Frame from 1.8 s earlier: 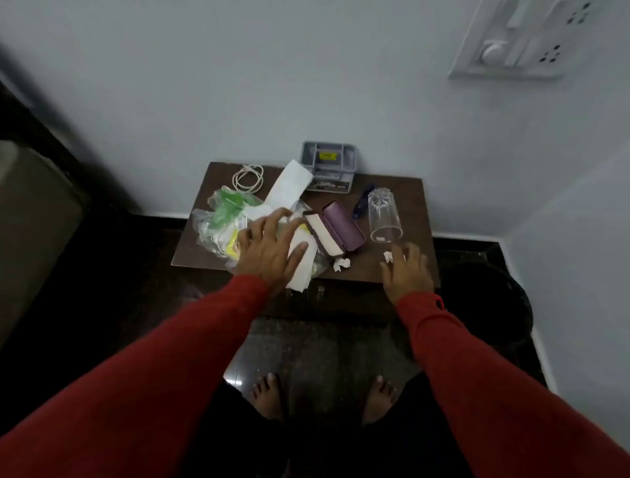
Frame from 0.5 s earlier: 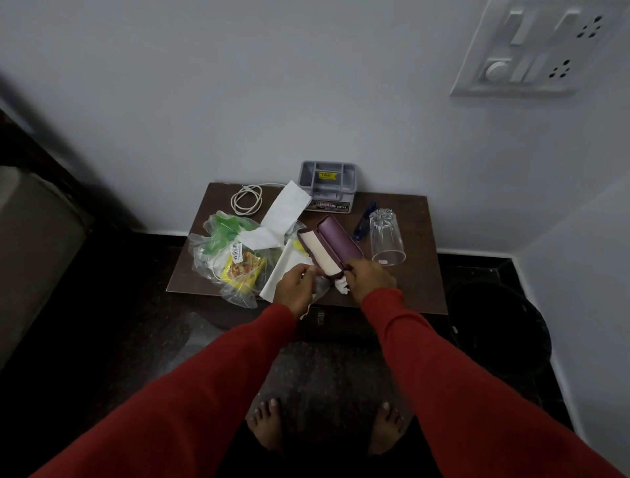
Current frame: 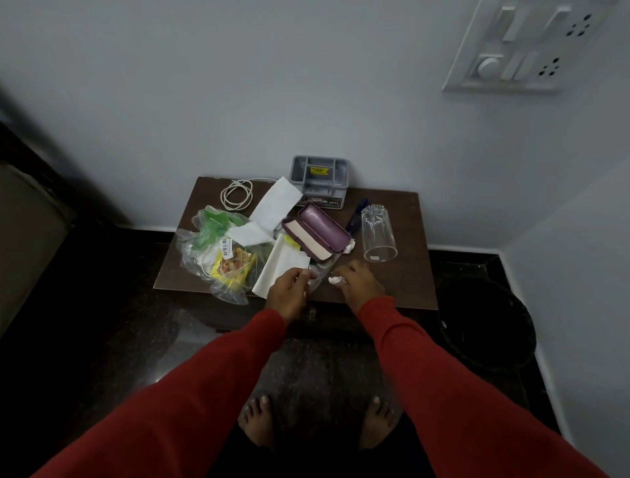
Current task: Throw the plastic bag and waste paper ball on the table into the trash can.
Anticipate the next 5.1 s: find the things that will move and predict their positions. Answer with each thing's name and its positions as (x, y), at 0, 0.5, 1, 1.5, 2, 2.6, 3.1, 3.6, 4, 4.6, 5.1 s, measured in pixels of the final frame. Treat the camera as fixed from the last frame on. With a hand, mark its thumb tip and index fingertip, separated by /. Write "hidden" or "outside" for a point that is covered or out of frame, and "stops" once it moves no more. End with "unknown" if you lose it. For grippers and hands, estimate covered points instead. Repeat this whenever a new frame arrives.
clear plastic bag bundle with green and yellow wrappers: (219, 251) (219, 251) (219, 251) (219, 251) (219, 251) (219, 251) (216, 246) (170, 218) (172, 251) (196, 285) (214, 285)
clear plastic bag with yellow print: (291, 242) (291, 242) (291, 242) (291, 242) (291, 242) (291, 242) hidden hidden hidden (270, 241) (273, 227)
small white paper ball: (336, 281) (309, 278) hidden hidden hidden hidden hidden hidden hidden hidden hidden
folded white tissue: (277, 203) (277, 203) (277, 203) (277, 203) (277, 203) (277, 203) (277, 203) (277, 203) (277, 203) (277, 203) (281, 190)
folded white tissue: (249, 234) (249, 234) (249, 234) (249, 234) (249, 232) (292, 225) (310, 223) stops
wide white tissue: (281, 268) (275, 269) (271, 284) stops
left hand: (305, 269)/(315, 276) (302, 259)/(317, 267) (266, 261)/(276, 272) (256, 249)/(283, 265) (199, 259)/(207, 267) (203, 262)/(212, 276) (201, 273)/(214, 274) (115, 218)/(181, 212) (175, 245)/(177, 248) (198, 280)/(191, 281) (212, 281)/(209, 276)
right hand: (336, 283)/(336, 274) (346, 248)/(342, 242) (349, 250)/(351, 252) (279, 265)/(282, 258) (253, 246)/(246, 218) (295, 210)/(300, 193) (239, 239)/(227, 223) (208, 213)/(193, 194) (196, 266)/(184, 256) (247, 272)/(260, 256) (260, 210)/(260, 214)

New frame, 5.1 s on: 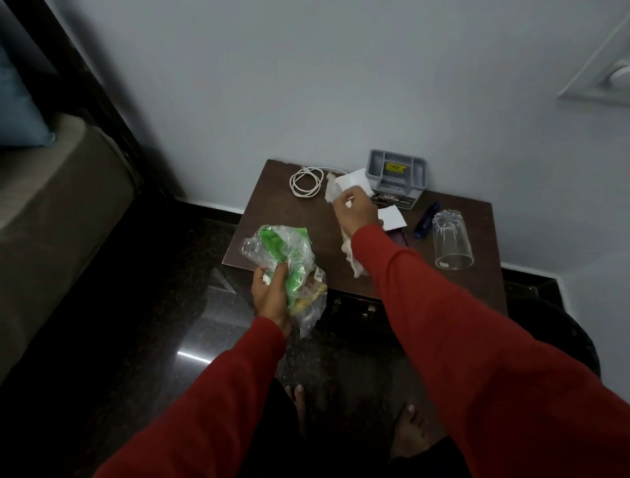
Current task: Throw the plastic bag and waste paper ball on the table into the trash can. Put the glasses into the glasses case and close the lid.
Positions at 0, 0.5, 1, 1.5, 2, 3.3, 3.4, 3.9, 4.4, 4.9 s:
clear plastic bag bundle with green and yellow wrappers: (288, 269) (296, 276) (292, 263) (344, 261) (580, 344) (538, 350) (536, 347) (528, 351) stops
clear plastic bag with yellow print: (343, 219) (365, 198) (366, 192) (351, 230) (589, 383) (533, 370) (534, 369) (547, 373) stops
folded white tissue: (354, 182) (332, 165) stops
left hand: (288, 265)/(283, 260) (294, 269)/(287, 265) (284, 257)/(281, 248) (344, 241)/(334, 214) (530, 274)/(578, 285) (515, 331)/(502, 318) (522, 332)/(508, 317) (544, 324)/(546, 316) (541, 280)/(548, 278) (411, 227)/(426, 228)
right hand: (341, 200)/(340, 204) (392, 191)/(393, 194) (387, 178)/(388, 173) (329, 252)/(334, 199) (539, 306)/(573, 240) (558, 345)/(560, 338) (542, 339)/(554, 333) (585, 348)/(580, 340) (592, 311)/(584, 298) (511, 271)/(497, 258)

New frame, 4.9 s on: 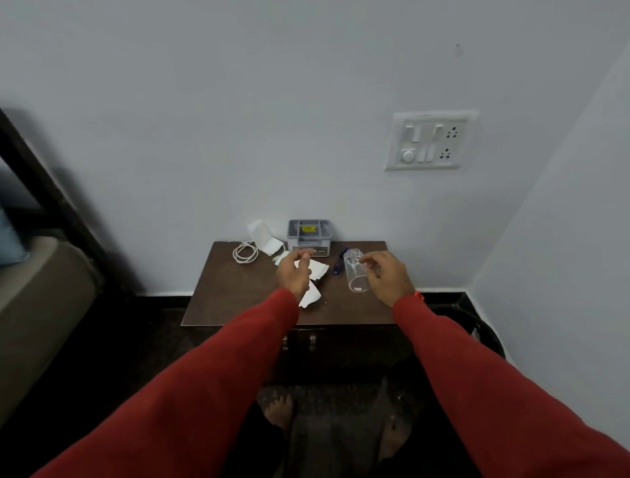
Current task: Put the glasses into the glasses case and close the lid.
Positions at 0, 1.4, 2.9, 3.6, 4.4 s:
folded white tissue: (314, 268) (301, 262) (241, 264) stops
wide white tissue: (310, 294) (303, 290) (237, 297) stops
loosely folded white tissue: hidden (300, 252) (285, 266) (260, 275) (255, 283)
left hand: (305, 255)/(315, 254) (291, 261)/(284, 267) (279, 256)/(278, 267) (269, 264)/(260, 259) (276, 262)/(280, 262)
right hand: (372, 269)/(361, 263) (314, 267)/(316, 256) (294, 267)/(291, 264) (316, 284)/(321, 273) (318, 267)/(322, 257)

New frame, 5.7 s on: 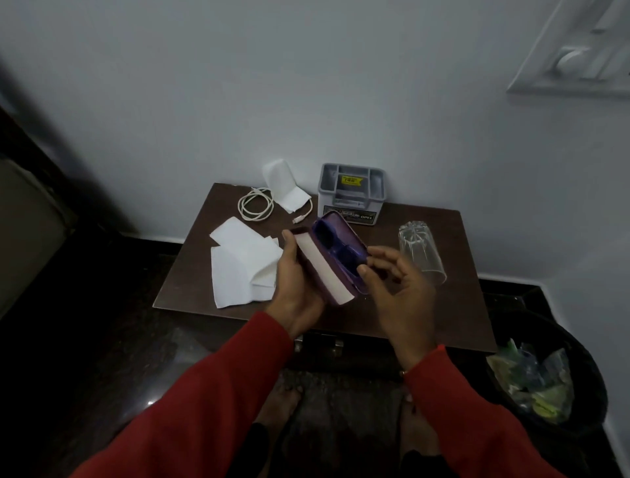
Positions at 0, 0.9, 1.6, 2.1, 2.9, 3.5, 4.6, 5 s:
purple glasses case: (332, 258) (322, 250) (336, 267) (335, 266) (342, 258) (340, 255) (342, 266) (342, 268)
blue glasses: (341, 251) (308, 260) (336, 265) (334, 264) (332, 265) (335, 266) (335, 277) (333, 281)
left hand: (288, 230)/(332, 234) (285, 233)/(318, 237) (310, 233)/(344, 245) (309, 233)/(346, 246) (298, 236)/(336, 238) (299, 235)/(336, 240) (334, 251)/(333, 246) (313, 237)/(351, 248)
right hand: (360, 270)/(367, 251) (332, 275)/(328, 266) (348, 264)/(347, 243) (347, 263)/(348, 246) (356, 256)/(365, 249) (353, 264)/(356, 279) (345, 267)/(358, 235) (344, 268)/(361, 234)

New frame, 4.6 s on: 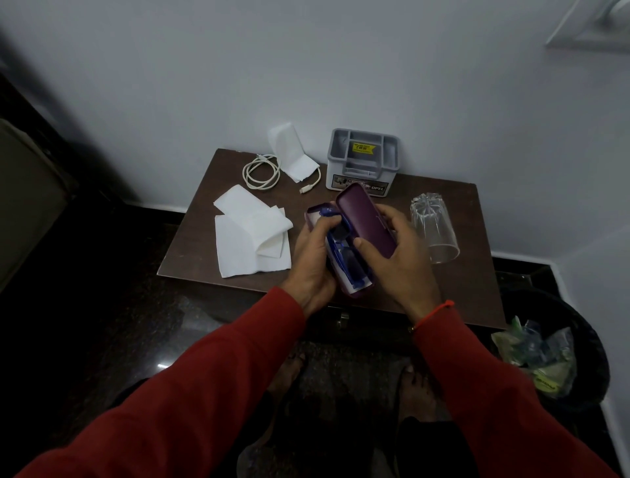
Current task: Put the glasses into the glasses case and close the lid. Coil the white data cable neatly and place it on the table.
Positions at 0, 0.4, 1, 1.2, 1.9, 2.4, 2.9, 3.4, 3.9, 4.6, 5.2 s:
purple glasses case: (351, 238) (352, 239) (346, 235) (345, 236) (345, 234) (341, 233) (337, 235) (341, 236) (347, 225) (350, 206) (364, 205)
left hand: (344, 221)/(342, 217) (323, 206)/(362, 219) (300, 203)/(353, 219) (303, 202)/(353, 217) (327, 207)/(339, 210) (311, 196)/(340, 209) (301, 199)/(347, 203) (330, 197)/(332, 206) (332, 217)/(312, 198) (313, 216)/(301, 204) (239, 195)/(235, 185)
right hand: (356, 238)/(370, 204) (354, 239)/(374, 204) (355, 255)/(361, 209) (355, 261)/(359, 211) (346, 258)/(357, 208) (333, 271)/(351, 205) (321, 263)/(342, 207) (337, 259)/(347, 210) (356, 242)/(364, 210) (371, 222)/(365, 194) (290, 180)/(280, 172)

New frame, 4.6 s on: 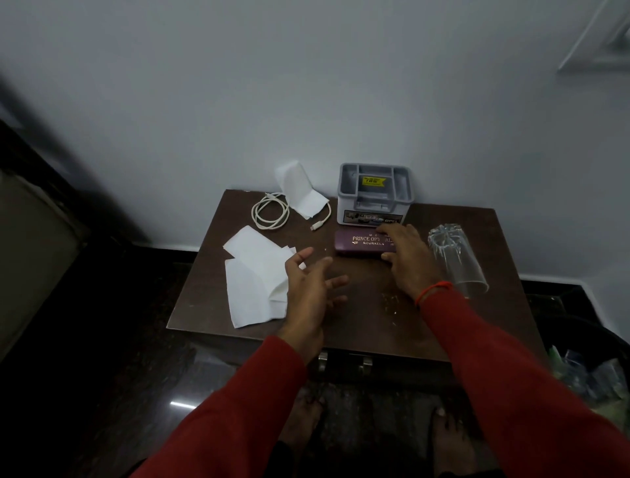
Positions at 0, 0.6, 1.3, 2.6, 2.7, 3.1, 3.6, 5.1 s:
purple glasses case: (364, 242) (379, 245) stops
white data cable: (271, 211) (271, 211) (261, 195) (396, 239) (399, 242) (426, 244) (480, 240) (452, 305)
left hand: (327, 258)/(314, 246) (249, 242)/(244, 231) (225, 245)/(228, 234) (351, 230)/(369, 239) (355, 230)/(370, 242) (365, 229)/(361, 265) (405, 267)/(395, 308) (437, 283)/(397, 328)
right hand: (388, 258)/(379, 228) (301, 221)/(290, 212) (262, 206)/(263, 211) (433, 212)/(409, 226) (438, 214)/(419, 238) (452, 224)/(439, 207) (577, 171)/(542, 160) (423, 247)/(396, 223)

